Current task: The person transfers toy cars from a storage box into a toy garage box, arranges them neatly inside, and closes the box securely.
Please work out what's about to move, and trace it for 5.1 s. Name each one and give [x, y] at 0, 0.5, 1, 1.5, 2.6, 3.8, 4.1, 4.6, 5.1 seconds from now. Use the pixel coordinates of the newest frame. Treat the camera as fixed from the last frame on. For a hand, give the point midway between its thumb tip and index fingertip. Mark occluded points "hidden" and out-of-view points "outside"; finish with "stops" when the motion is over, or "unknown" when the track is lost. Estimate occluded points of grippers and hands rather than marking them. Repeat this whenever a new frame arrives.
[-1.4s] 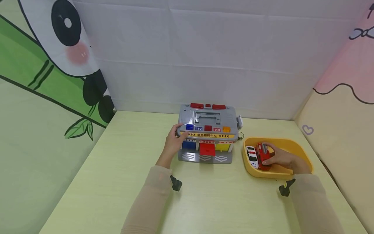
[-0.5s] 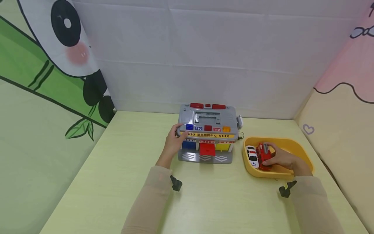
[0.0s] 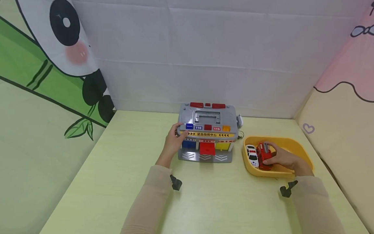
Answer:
red toy fire truck: [264, 157] [265, 156] [267, 156] [267, 155] [265, 153] [255, 156] [251, 158] [247, 160] [241, 162]
right hand: [258, 151] [259, 151] [260, 151] [261, 150] [259, 148] [250, 151] [246, 153] [240, 155] [234, 157]

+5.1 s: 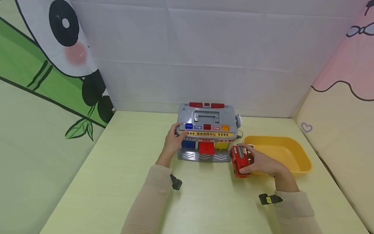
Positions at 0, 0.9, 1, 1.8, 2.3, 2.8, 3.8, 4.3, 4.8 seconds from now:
red toy fire truck: [240, 161] [228, 164] [227, 164] [218, 164] [213, 165] [210, 165] [207, 162] [206, 159] [206, 158]
right hand: [233, 156] [222, 158] [221, 158] [212, 158] [207, 157] [204, 158] [202, 156] [203, 152] [206, 155]

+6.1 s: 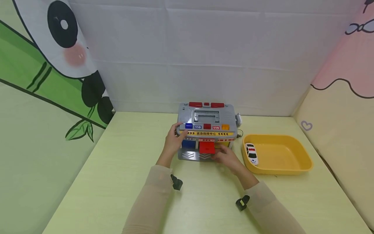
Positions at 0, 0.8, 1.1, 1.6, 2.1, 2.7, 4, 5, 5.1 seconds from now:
right hand: [209, 149] [211, 145] [209, 142] [207, 138] [207, 137] [205, 135] [210, 136] [216, 141] [216, 141]

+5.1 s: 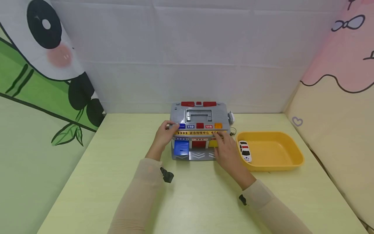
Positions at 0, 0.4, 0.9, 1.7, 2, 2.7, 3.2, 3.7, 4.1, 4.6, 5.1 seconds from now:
right hand: [209, 140] [212, 141] [218, 142] [231, 137] [238, 137] [244, 140] [242, 143] [239, 147] stops

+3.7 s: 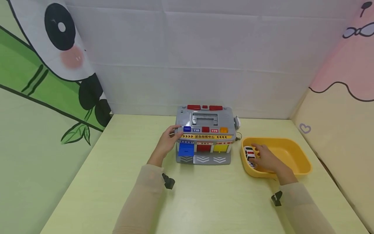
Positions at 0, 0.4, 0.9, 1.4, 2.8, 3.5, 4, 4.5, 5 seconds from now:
white toy police car: [250, 157] [250, 156] [250, 156] [251, 157] [254, 155] [252, 153] [245, 156] [238, 159] [228, 162]
right hand: [244, 152] [244, 153] [245, 154] [245, 154] [250, 150] [248, 148] [241, 150] [233, 152] [223, 155]

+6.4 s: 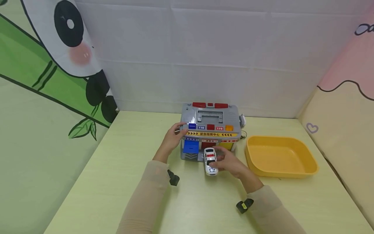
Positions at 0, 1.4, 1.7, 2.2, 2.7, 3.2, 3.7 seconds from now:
white toy police car: [211, 161] [193, 161] [191, 161] [191, 160] [190, 157] hidden hidden
right hand: [206, 155] [190, 154] [189, 154] [189, 154] [191, 153] [191, 156] [196, 151]

